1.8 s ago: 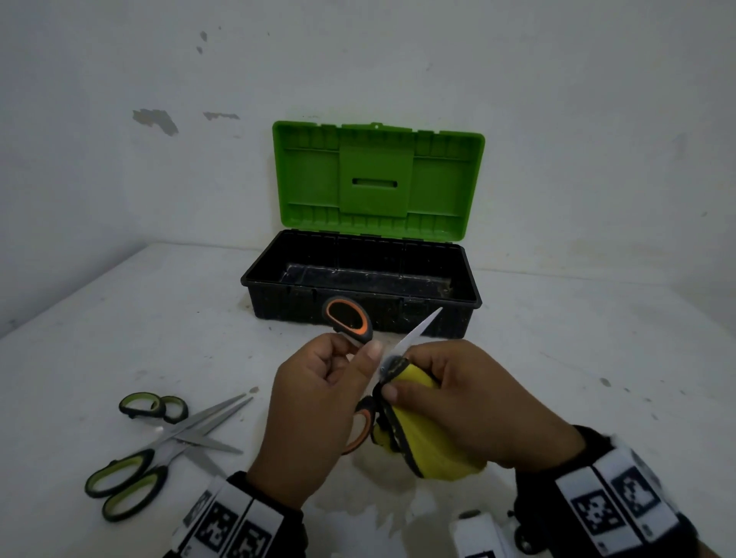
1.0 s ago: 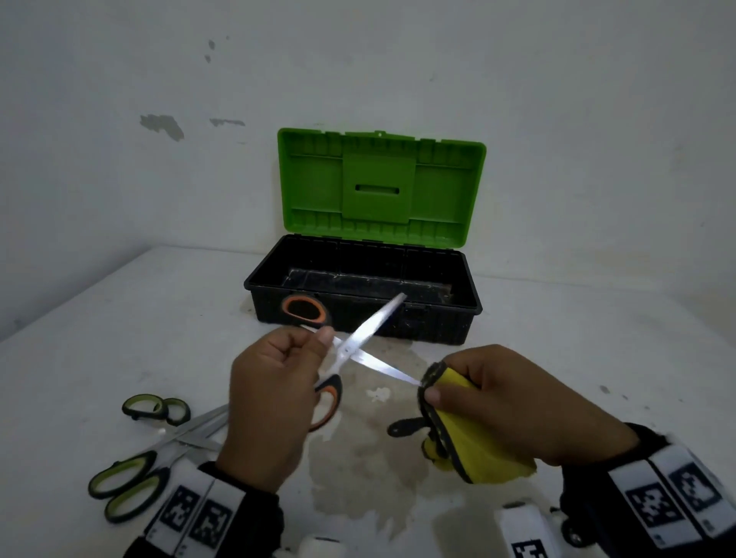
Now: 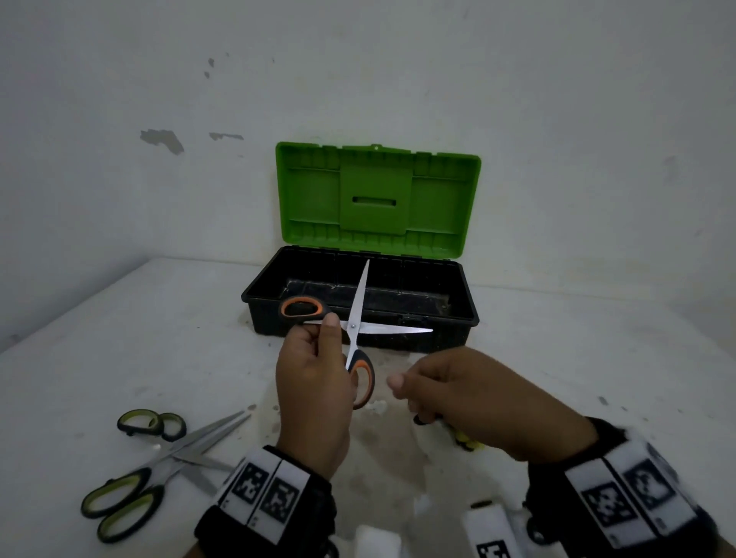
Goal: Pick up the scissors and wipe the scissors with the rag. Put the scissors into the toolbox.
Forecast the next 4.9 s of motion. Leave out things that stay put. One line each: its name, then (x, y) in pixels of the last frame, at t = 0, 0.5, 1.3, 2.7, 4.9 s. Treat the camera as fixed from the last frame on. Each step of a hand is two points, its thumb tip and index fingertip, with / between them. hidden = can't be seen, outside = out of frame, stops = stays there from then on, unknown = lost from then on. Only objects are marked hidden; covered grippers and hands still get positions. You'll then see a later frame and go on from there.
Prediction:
orange-handled scissors: (353, 328) (368, 339) (368, 346) hidden (322, 292)
left hand: (329, 313)/(346, 335) (329, 321)/(324, 323) (350, 363)/(362, 363) unknown
right hand: (389, 370)/(409, 405) (381, 384)/(386, 412) (375, 375)/(373, 399) unknown

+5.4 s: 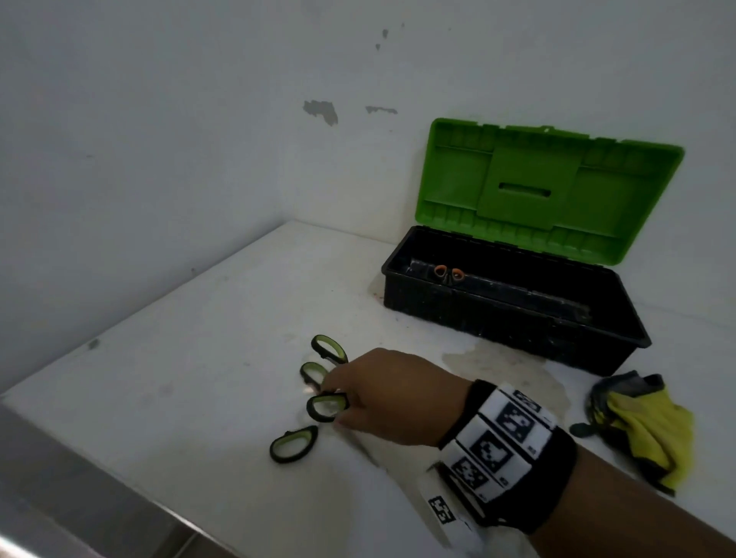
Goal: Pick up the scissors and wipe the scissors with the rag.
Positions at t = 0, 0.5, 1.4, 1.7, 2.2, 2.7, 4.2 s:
yellow and black rag: (643, 423) (643, 423) (643, 423) (643, 423) (643, 423) (662, 422) (596, 437)
green-handled scissors: hidden hidden (528, 322) (538, 324) (540, 338) (531, 340) (563, 362)

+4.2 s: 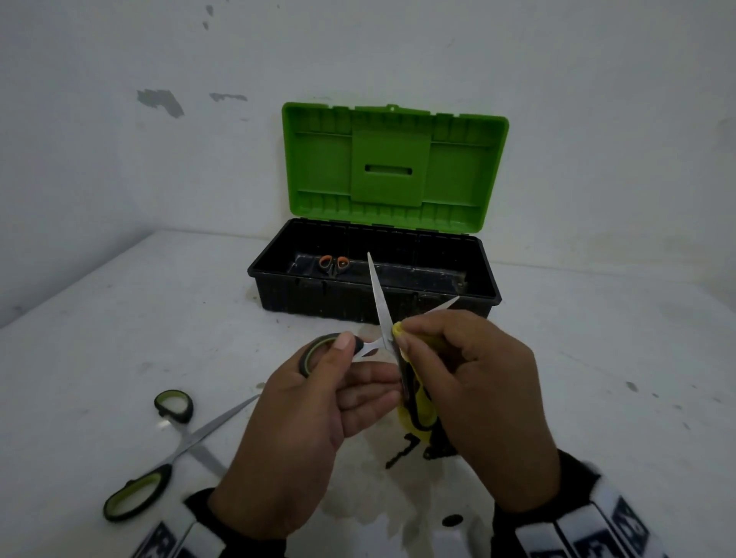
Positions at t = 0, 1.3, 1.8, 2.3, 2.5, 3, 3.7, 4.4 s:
yellow and black rag: (423, 408) (434, 403) (455, 392) (481, 388) (481, 380) (455, 427) (481, 410) (458, 419)
green-handled scissors: (388, 342) (400, 349) (403, 347) (397, 349) (385, 344) (398, 341) (399, 338) (409, 342)
left hand: (348, 342)/(373, 343) (353, 346)/(385, 348) (354, 346)/(386, 349) (347, 347)/(376, 352) (339, 334)/(366, 348) (349, 329)/(388, 356) (348, 331)/(387, 356) (372, 340)/(393, 346)
right hand: (407, 338)/(401, 326) (429, 332)/(432, 337) (450, 317)/(450, 327) (481, 295)/(480, 307) (478, 301)/(478, 304) (429, 331)/(428, 333) (454, 312)/(456, 314) (427, 319)/(425, 322)

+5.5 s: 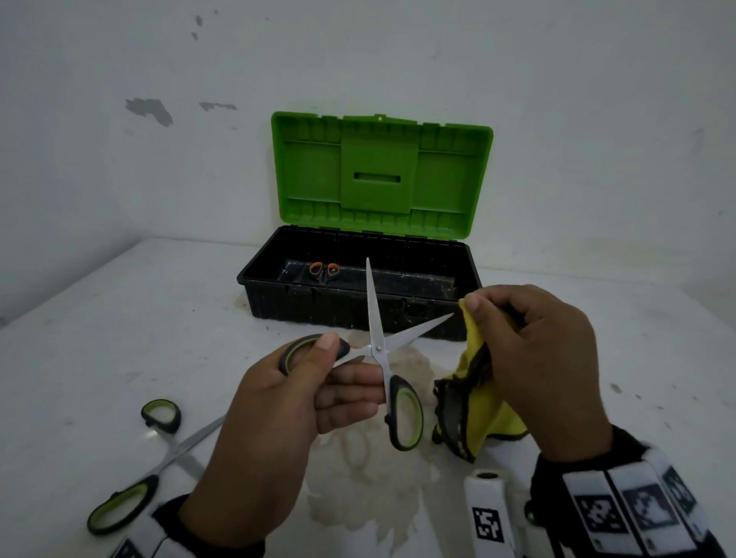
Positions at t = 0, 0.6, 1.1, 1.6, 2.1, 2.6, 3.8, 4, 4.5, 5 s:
yellow and black rag: (475, 397) (480, 401) (396, 466) (485, 428) (394, 431) (391, 432) (403, 421) (417, 420) (447, 405) (407, 425)
green-handled scissors: (378, 349) (372, 349) (352, 340) (349, 354) (345, 375) (344, 367) (343, 370) (345, 373) (347, 370) (352, 374)
left hand: (333, 341)/(361, 351) (327, 336)/(352, 353) (331, 319)/(351, 343) (314, 303)/(338, 348) (339, 308)/(346, 359) (332, 307)/(338, 362) (325, 306)/(330, 357) (323, 309)/(326, 363) (336, 313)/(340, 356) (347, 320)/(348, 356)
right hand: (469, 298)/(464, 306) (468, 307)/(466, 313) (356, 385)/(356, 401) (471, 331)/(471, 350) (366, 365)/(361, 364) (363, 364)/(355, 363) (380, 340)/(376, 340) (405, 320)/(400, 319) (408, 307)/(399, 307) (385, 325)/(379, 329)

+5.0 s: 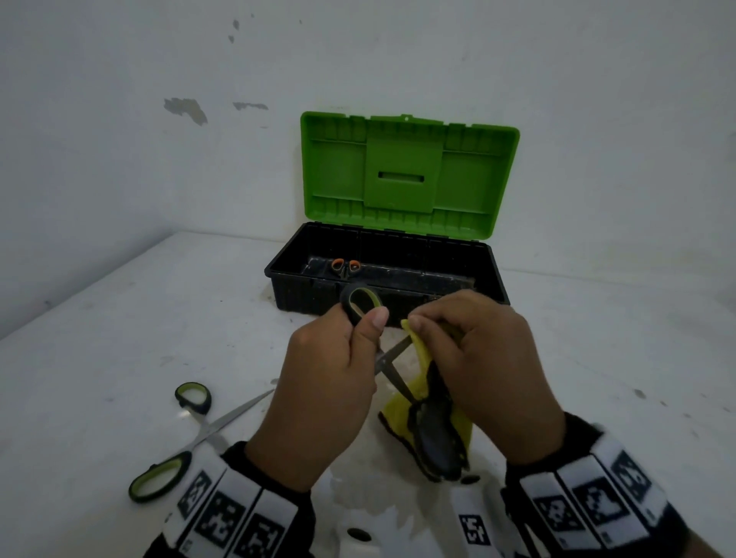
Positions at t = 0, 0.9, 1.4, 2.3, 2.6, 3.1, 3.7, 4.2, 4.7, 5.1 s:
yellow and black rag: (431, 414) (464, 394) (442, 415) (441, 412) (439, 441) (439, 417) (473, 397) (464, 439) (449, 419) (451, 431)
green-handled scissors: (381, 361) (383, 366) (381, 356) (373, 364) (374, 362) (376, 367) (369, 368) (398, 336) (405, 342) (405, 340)
left hand: (379, 309)/(377, 345) (370, 309)/(372, 353) (350, 306)/(352, 360) (351, 301)/(347, 358) (360, 304)/(360, 357) (358, 308)/(361, 362) (345, 301)/(349, 363) (412, 336)/(393, 347) (335, 304)/(346, 333) (364, 324)/(380, 341)
right hand: (412, 318)/(405, 321) (450, 306)/(444, 307) (416, 337)/(406, 330) (420, 331)/(415, 331) (393, 345)/(388, 347) (407, 332)/(400, 334) (470, 306)/(464, 305) (406, 370)/(400, 347) (423, 347)/(412, 335) (421, 358)/(409, 343)

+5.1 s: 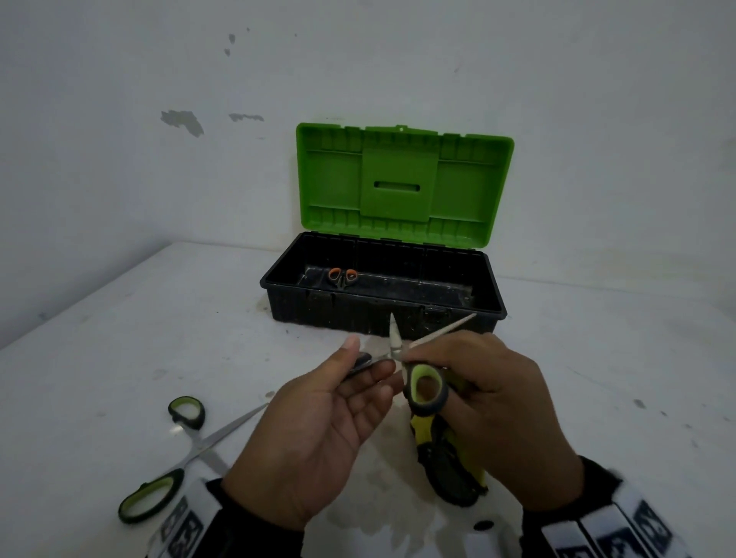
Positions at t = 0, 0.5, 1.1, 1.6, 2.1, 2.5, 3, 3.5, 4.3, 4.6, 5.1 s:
yellow and black rag: (445, 449) (471, 423) (434, 443) (438, 428) (435, 432) (442, 434) (455, 418) (455, 427) (441, 415) (432, 446) (494, 418)
green-handled scissors: (399, 354) (389, 345) (386, 349) (382, 346) (378, 341) (380, 346) (382, 344) (378, 347) (379, 352) (380, 355) (370, 346)
left hand: (357, 338)/(374, 355) (334, 328)/(352, 339) (330, 340)/(347, 346) (323, 338)/(339, 351) (320, 329)/(338, 342) (322, 328)/(339, 345) (322, 324)/(340, 342) (317, 335)/(333, 344) (335, 345)/(339, 351) (332, 346)/(336, 350) (312, 324)/(326, 341)
right hand: (414, 374)/(402, 358) (433, 337)/(440, 341) (409, 350)/(405, 339) (419, 328)/(414, 324) (409, 331)/(399, 326) (415, 338)/(410, 335) (442, 324)/(437, 321) (440, 330)/(437, 326) (426, 328)/(421, 325) (401, 334)/(389, 334) (473, 317)/(464, 319)

